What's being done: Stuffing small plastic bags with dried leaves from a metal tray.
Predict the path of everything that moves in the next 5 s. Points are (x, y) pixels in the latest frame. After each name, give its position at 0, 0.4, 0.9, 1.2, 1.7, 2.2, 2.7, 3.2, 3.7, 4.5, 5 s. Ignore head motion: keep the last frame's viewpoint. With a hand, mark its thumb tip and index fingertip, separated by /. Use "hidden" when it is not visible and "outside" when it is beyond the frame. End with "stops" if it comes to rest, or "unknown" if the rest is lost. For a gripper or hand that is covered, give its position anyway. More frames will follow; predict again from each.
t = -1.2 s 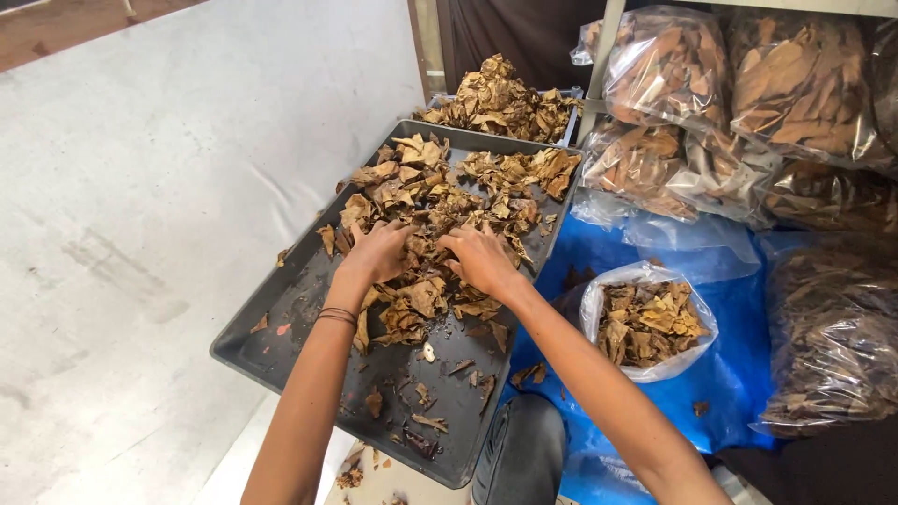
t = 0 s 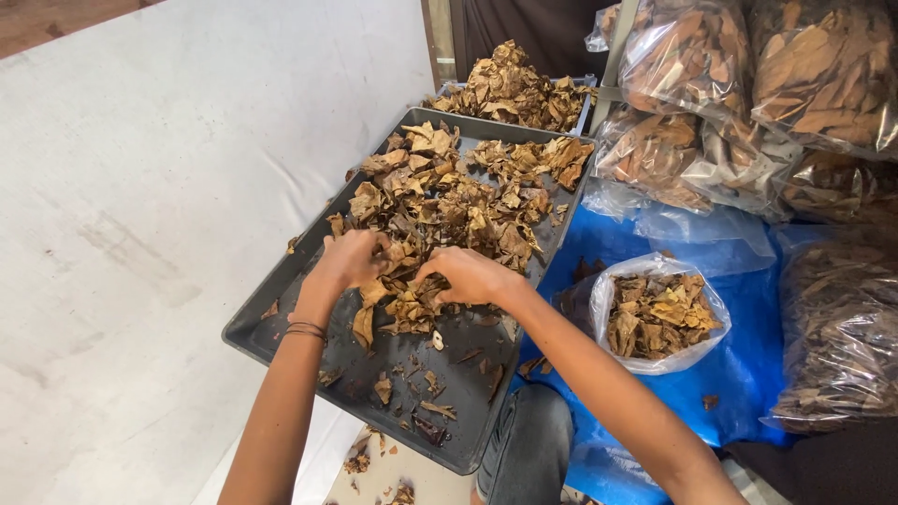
handful of dried leaves: (403, 264) (405, 258) (472, 223) (557, 212) (672, 226) (668, 270) (678, 236) (669, 230) (668, 245) (677, 295) hidden
left hand: (383, 264)/(383, 256) (388, 253)/(388, 247) (474, 223)/(464, 206) (552, 208)/(537, 194) (675, 223)/(653, 209) (657, 280)/(645, 268) (653, 253)/(650, 247) (651, 241)/(639, 232) (651, 253)/(656, 226) (673, 307)/(667, 310) (672, 306)/(666, 310)
right hand: (439, 297)/(418, 278) (439, 279)/(418, 258) (482, 216)/(479, 188) (571, 210)/(572, 177) (687, 226)/(692, 190) (684, 280)/(688, 259) (709, 255)/(709, 232) (700, 249)/(706, 217) (687, 277)/(682, 261) (733, 303)/(723, 288) (734, 297)/(722, 286)

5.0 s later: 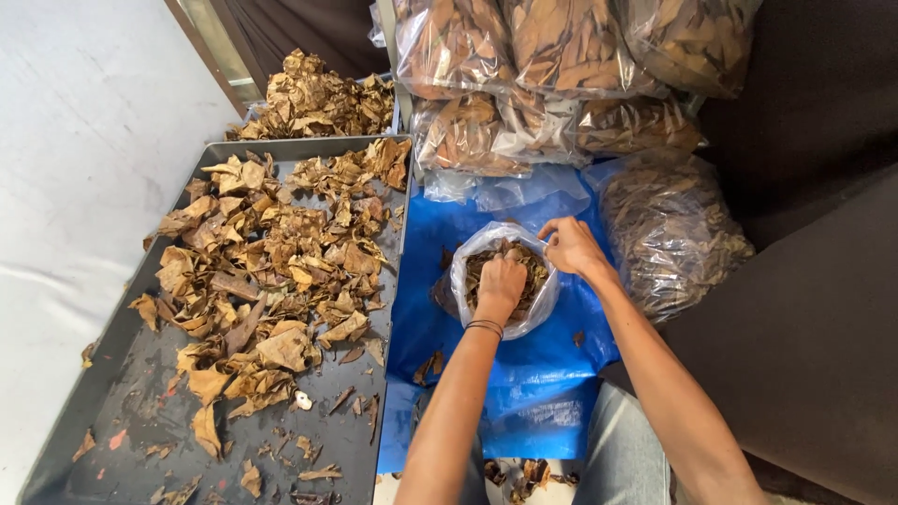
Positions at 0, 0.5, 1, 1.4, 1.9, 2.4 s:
left hand: (512, 271)/(509, 276) (521, 257)/(512, 262) (525, 258)/(513, 251) (521, 253)/(513, 242) (437, 218)/(439, 205) (269, 294)/(265, 278)
right hand: (550, 250)/(541, 241) (551, 249)/(544, 241) (546, 246)/(547, 235) (537, 235)/(542, 223) (453, 219)/(452, 205) (300, 303)/(294, 285)

